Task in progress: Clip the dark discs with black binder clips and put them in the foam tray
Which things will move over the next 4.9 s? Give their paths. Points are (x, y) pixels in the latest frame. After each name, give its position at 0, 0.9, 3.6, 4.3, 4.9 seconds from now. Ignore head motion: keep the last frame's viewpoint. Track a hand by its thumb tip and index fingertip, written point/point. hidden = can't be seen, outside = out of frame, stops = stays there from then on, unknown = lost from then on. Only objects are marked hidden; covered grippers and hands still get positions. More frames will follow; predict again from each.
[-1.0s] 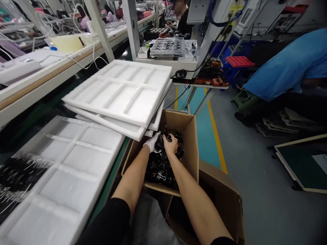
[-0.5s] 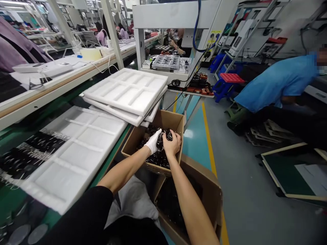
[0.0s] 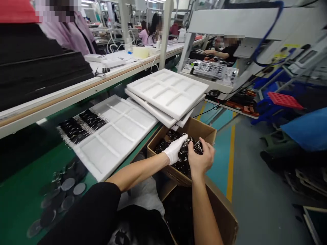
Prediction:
handful of black binder clips: (190, 148) (56, 156) hidden hidden hidden
left hand: (188, 134)/(191, 141) outside/(5, 155) (179, 141)/(176, 139) unknown
right hand: (192, 142)/(201, 138) outside/(2, 150) (186, 147)/(189, 148) unknown

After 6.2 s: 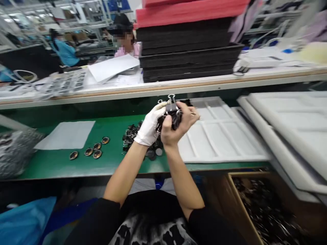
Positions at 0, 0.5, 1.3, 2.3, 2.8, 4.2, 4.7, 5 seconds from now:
handful of black binder clips: (170, 116) (137, 125) (136, 130) hidden hidden hidden hidden hidden
round watch case with amber face: (105, 141) (105, 141) (105, 141) (105, 141) hidden (148, 129) (149, 128) (150, 132)
left hand: (167, 109)/(169, 104) (131, 122)/(134, 121) (125, 124)/(129, 116) (118, 123)/(120, 118) (113, 129)/(108, 125) (151, 132)/(155, 113) (150, 133)/(153, 114) (153, 134)/(147, 135)
right hand: (170, 118)/(178, 105) (136, 126)/(139, 118) (138, 136)/(145, 126) (150, 157)/(155, 144) (152, 158)/(156, 146) (155, 133)/(151, 121) (151, 130)/(154, 127) (149, 137)/(155, 131)

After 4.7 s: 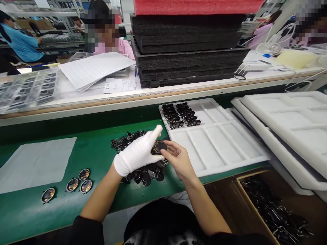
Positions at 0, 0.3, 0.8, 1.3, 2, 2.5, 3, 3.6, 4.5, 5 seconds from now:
round watch case with amber face: (158, 148) (160, 152) (168, 158) (165, 159) (174, 152) (176, 154) (184, 147) (186, 150) (180, 153) (175, 159)
dark round disc: (161, 146) (161, 150) (168, 157) (165, 158) (174, 151) (176, 152) (184, 146) (185, 149) (181, 152) (177, 158)
black binder clip: hidden hidden hidden (144, 135) (167, 149) (168, 149) (174, 152) (179, 154) (181, 159) (180, 165)
black binder clip: hidden hidden hidden hidden hidden hidden hidden hidden (149, 140) (163, 152)
left hand: (159, 152)/(161, 129) (162, 154)/(154, 154) (143, 129)/(140, 127) (149, 134)/(146, 134) (165, 157)/(150, 157) (167, 156)/(152, 158) (167, 159)/(154, 162) (175, 163)/(162, 169) (152, 137)/(147, 140) (164, 153)/(149, 158)
right hand: (160, 150)/(161, 143) (158, 159)/(163, 148) (168, 157)/(167, 151) (166, 159)/(164, 152) (174, 152)/(171, 149) (177, 153)/(173, 150) (185, 146)/(180, 142) (183, 151)/(180, 147) (178, 149)/(172, 150) (171, 160)/(169, 161)

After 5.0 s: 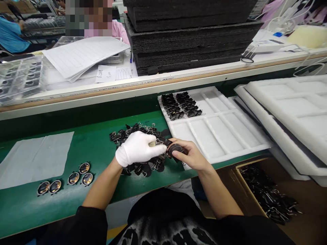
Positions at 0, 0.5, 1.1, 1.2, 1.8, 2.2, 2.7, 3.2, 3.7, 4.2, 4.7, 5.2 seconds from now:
round watch case with amber face: (175, 151) (179, 152) (188, 145) (188, 145) (190, 147) (183, 142) (182, 147) (206, 93) (203, 94) (200, 94) (196, 95) (196, 95)
dark round disc: (176, 150) (180, 150) (189, 143) (189, 144) (192, 145) (184, 141) (184, 145) (208, 91) (204, 92) (200, 93) (196, 94) (196, 94)
black binder clip: (180, 157) (188, 151) (196, 141) (196, 141) (200, 143) (189, 141) (189, 146) (212, 91) (208, 92) (204, 93) (199, 93) (199, 93)
black binder clip: (162, 144) (167, 149) (178, 147) (179, 146) (182, 148) (178, 142) (176, 147) (201, 93) (199, 94) (196, 94) (192, 95) (192, 95)
left hand: (163, 145)/(148, 151) (169, 154)/(151, 155) (173, 151)/(161, 160) (174, 151)/(162, 160) (177, 152)/(167, 161) (174, 140)/(165, 152) (176, 152)/(171, 152) (169, 149)/(170, 142) (164, 147)/(166, 139) (158, 149)/(157, 144) (92, 160)/(85, 151) (95, 179)/(85, 180)
right hand: (171, 152)/(168, 153) (175, 156)/(173, 156) (187, 151)/(183, 148) (187, 151)/(183, 149) (188, 153)/(184, 151) (181, 150)/(179, 131) (183, 152)/(178, 145) (205, 95)/(206, 93) (197, 91)/(201, 88) unknown

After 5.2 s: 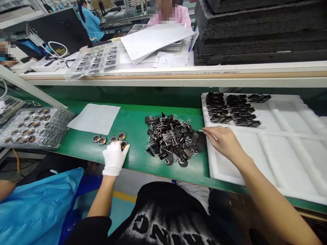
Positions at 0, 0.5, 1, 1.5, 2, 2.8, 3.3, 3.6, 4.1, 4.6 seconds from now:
round watch case with amber face: (124, 145) (132, 144) (176, 132) (189, 143) (203, 156) (190, 156) (193, 158) (202, 150) stops
dark round disc: (201, 131) (210, 147) (185, 146) (190, 141) (202, 155) (190, 154) (192, 156) (201, 148) stops
black binder clip: hidden hidden hidden hidden (166, 134) (182, 147) (184, 150) (184, 152) (188, 153) (193, 152)
left hand: (127, 145)/(120, 143) (136, 144)/(133, 143) (176, 132)/(176, 122) (187, 147)/(191, 134) (171, 131)/(158, 136) (179, 148)/(172, 156) (181, 155)/(172, 157) (179, 154)/(174, 158) (186, 159)/(183, 163) (188, 160)/(186, 163)
right hand: (205, 133)/(199, 131) (214, 148)/(210, 145) (190, 147)/(187, 144) (191, 147)/(191, 141) (202, 154)/(198, 152) (190, 157)/(187, 151) (192, 158)/(189, 151) (204, 148)/(198, 144) (201, 146)/(196, 149) (203, 148)/(198, 151)

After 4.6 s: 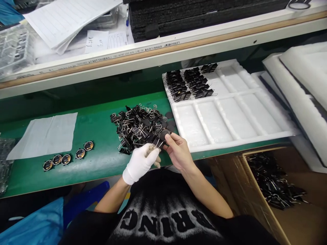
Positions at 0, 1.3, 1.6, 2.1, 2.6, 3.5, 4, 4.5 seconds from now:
round watch case with amber face: (165, 137) (164, 154) (164, 153) (168, 152) (167, 152) (183, 131) (219, 68) (215, 69)
dark round disc: (165, 135) (164, 152) (165, 151) (169, 151) (167, 150) (183, 129) (219, 66) (215, 68)
black binder clip: (160, 141) (173, 152) (174, 151) (177, 150) (175, 151) (192, 130) (225, 66) (220, 68)
black binder clip: hidden (157, 145) (157, 147) (158, 154) (160, 153) (174, 131) (213, 70) (209, 71)
left hand: (159, 150)/(158, 153) (152, 149)/(144, 151) (153, 151)/(140, 154) (151, 155)/(141, 163) (153, 153)/(144, 161) (156, 143)/(157, 132) (135, 163)/(130, 153) (134, 161)/(132, 152)
right hand: (166, 135)/(165, 138) (161, 155)/(157, 154) (161, 156)/(159, 155) (166, 159)/(167, 158) (167, 160)/(168, 157) (184, 133)/(182, 130) (218, 68)/(220, 66) (213, 66)/(215, 61)

